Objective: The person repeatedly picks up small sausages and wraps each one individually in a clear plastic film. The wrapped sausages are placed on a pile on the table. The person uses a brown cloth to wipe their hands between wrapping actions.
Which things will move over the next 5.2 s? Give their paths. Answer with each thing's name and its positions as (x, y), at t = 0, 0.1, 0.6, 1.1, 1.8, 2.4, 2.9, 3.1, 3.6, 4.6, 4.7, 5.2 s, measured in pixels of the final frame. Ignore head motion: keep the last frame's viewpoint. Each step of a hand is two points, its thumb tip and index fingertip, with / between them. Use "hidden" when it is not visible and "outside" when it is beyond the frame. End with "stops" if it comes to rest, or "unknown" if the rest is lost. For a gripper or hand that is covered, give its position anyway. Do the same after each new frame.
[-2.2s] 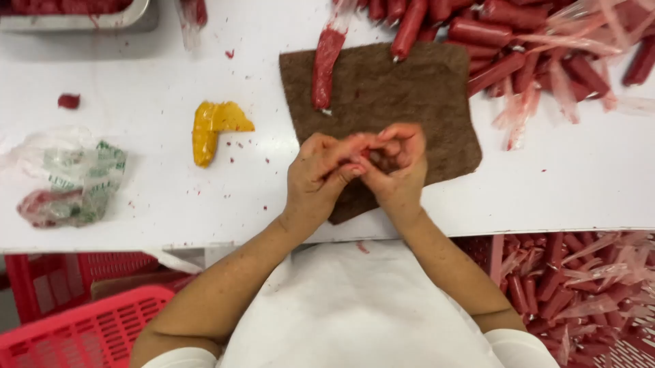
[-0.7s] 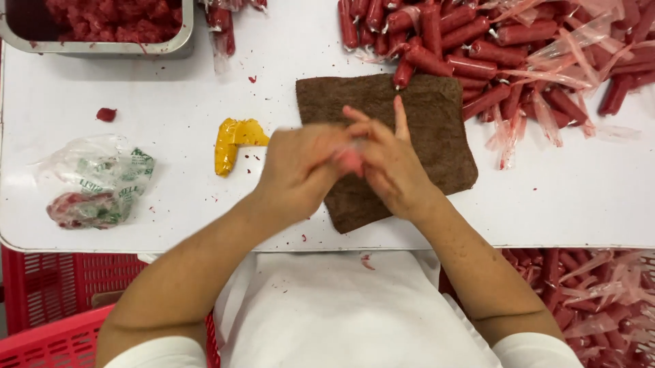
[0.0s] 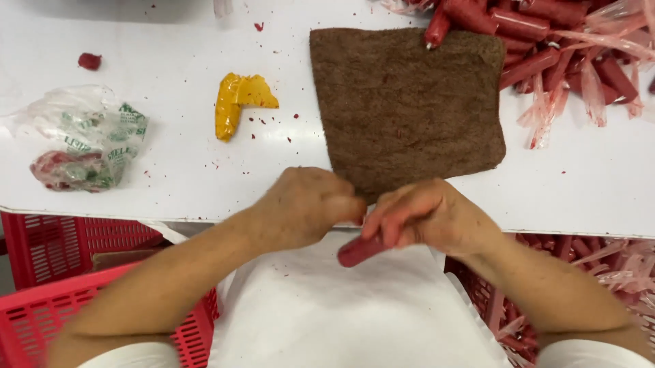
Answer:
red sausage in clear plastic: (362, 248) (358, 216) (383, 171) (380, 157) (439, 56) (393, 8) (387, 156) (370, 167) (363, 147) (357, 154) (348, 155) (286, 161)
left hand: (352, 207)/(359, 211) (368, 191)/(375, 184) (397, 147)/(389, 162) (395, 186)/(376, 160) outside outside outside/(433, 13) outside/(429, 32) outside/(416, 26) (370, 158)/(348, 161) (361, 167)/(337, 162) (315, 190)/(290, 158)
right hand: (392, 247)/(386, 244) (392, 197)/(387, 193) (397, 174)/(398, 173) (382, 157)/(377, 141) (438, 18)/(432, 21) outside (407, 116)/(403, 132) (381, 138)/(385, 154) (375, 125)/(368, 135) (410, 142)/(389, 143) (387, 133)/(383, 149) (357, 112)/(358, 128)

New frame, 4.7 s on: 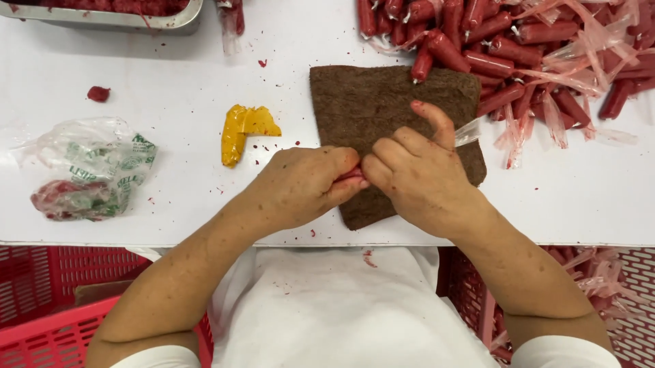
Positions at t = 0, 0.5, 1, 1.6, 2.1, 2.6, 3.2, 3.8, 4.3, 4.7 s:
red sausage in clear plastic: (349, 176) (294, 183) (194, 203) (337, 137) (348, 167) (360, 231) (368, 156) (372, 169) (377, 178) (438, 81)
left hand: (360, 186)/(338, 183) (318, 209)/(294, 180) (205, 187)/(224, 190) (329, 84)/(332, 72) (341, 215)/(349, 226) (371, 210)/(376, 212) (371, 168)/(371, 185) (381, 191)/(373, 174) (382, 164)/(393, 163) (381, 59)/(388, 30)
right hand: (383, 155)/(379, 170) (356, 138)/(356, 152) outside (348, 117)/(343, 112) (337, 211)/(332, 205) (393, 220)/(388, 217) (393, 177)/(387, 184) (375, 168)/(372, 159) (368, 169)/(371, 147) (447, 49)/(445, 35)

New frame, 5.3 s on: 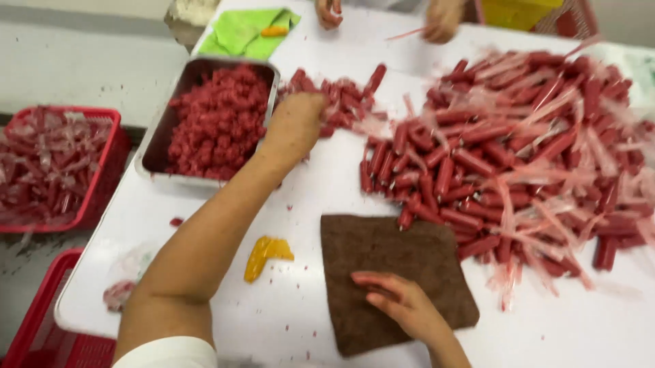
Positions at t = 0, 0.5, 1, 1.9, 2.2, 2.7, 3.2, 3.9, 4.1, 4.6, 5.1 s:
red sausage in clear plastic: hidden (302, 255) (336, 273) (345, 273) (310, 284) (327, 285) (326, 326) (351, 307) (355, 302) (357, 307) hidden
left hand: (315, 115)/(323, 116) (312, 260)/(314, 236) (328, 257)/(333, 252) (346, 271)/(356, 273) (318, 248)/(326, 258) (313, 338)/(324, 344) (349, 330)/(349, 336) (366, 330)/(354, 296) (369, 337)/(362, 303) (367, 266)/(376, 266) (312, 141)/(326, 125)
right hand: (370, 292)/(358, 274) (347, 271)/(336, 226) (352, 280)/(354, 251) (347, 273)/(334, 273) (339, 272)/(335, 284) (316, 322)/(315, 317) (358, 313)/(357, 312) (357, 314)/(351, 305) (357, 287)/(360, 278) (358, 287)/(358, 285) (479, 195)/(492, 164)

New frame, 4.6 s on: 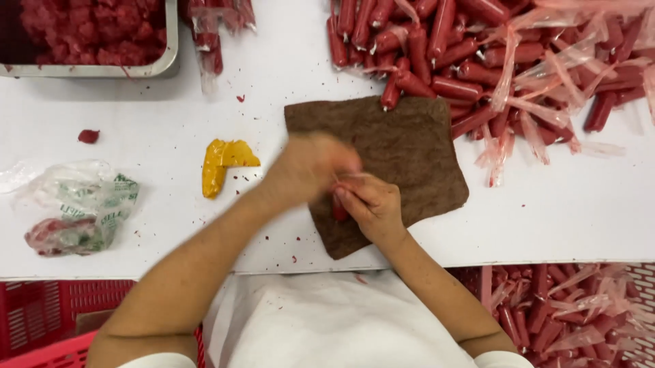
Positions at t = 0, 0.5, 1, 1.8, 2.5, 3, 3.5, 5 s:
red sausage in clear plastic: hidden hidden (303, 68) (312, 195) (324, 209) (308, 177) (290, 175) (206, 234)
left hand: (347, 159)/(358, 157) outside (294, 55)/(290, 35) (328, 139)/(344, 150) (367, 150)/(363, 171) (287, 114)/(261, 66) (302, 181)/(298, 165) (251, 198)/(267, 163)
right hand: (338, 183)/(338, 181) (488, 47)/outside (326, 198)/(310, 156) (311, 178)/(304, 187) (344, 193)/(327, 199) (334, 149)/(324, 143) (345, 193)/(375, 143) (292, 127)/(289, 118)

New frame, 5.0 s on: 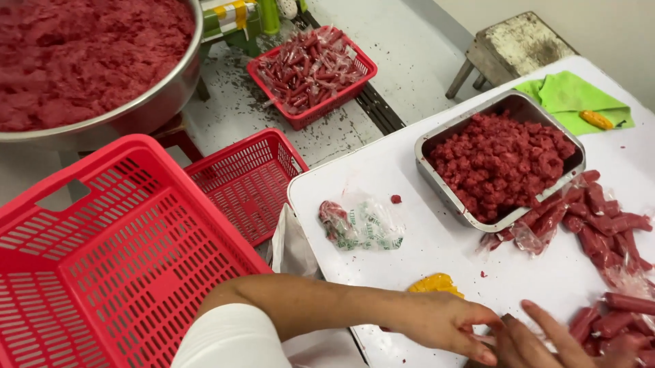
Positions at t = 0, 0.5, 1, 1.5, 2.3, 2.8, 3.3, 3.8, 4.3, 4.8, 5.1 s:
red sausage in clear plastic: (409, 323) (408, 309) outside outside outside outside outside outside outside outside outside
left hand: (490, 361)/(497, 345) (426, 346)/(448, 338) outside/(507, 333) outside outside outside outside outside outside outside outside
right hand: (513, 337)/(516, 329) (521, 216)/(526, 193) outside outside outside outside outside outside outside outside outside

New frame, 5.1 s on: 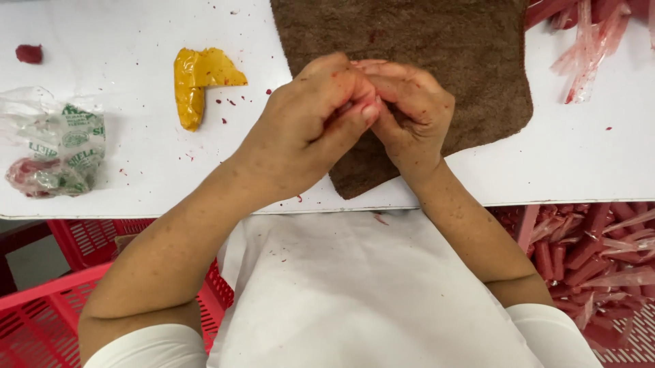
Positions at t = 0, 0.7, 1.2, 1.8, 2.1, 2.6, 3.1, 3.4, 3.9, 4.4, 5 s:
red sausage in clear plastic: (368, 107) (425, 41) hidden hidden hidden hidden hidden hidden hidden hidden hidden
red sausage in clear plastic: hidden hidden hidden (312, 88) (323, 134) (307, 153) (292, 141) (264, 134) (245, 120) (205, 98) (10, 176)
left hand: (371, 106)/(365, 112) outside unknown
right hand: (367, 103)/(361, 82) outside/(419, 9) (389, 98)/(372, 74) outside outside/(379, 3) (365, 141)/(315, 114) (315, 140)/(325, 124) (302, 116)/(290, 112) (263, 90)/(252, 95) (225, 56)/(214, 38) outside

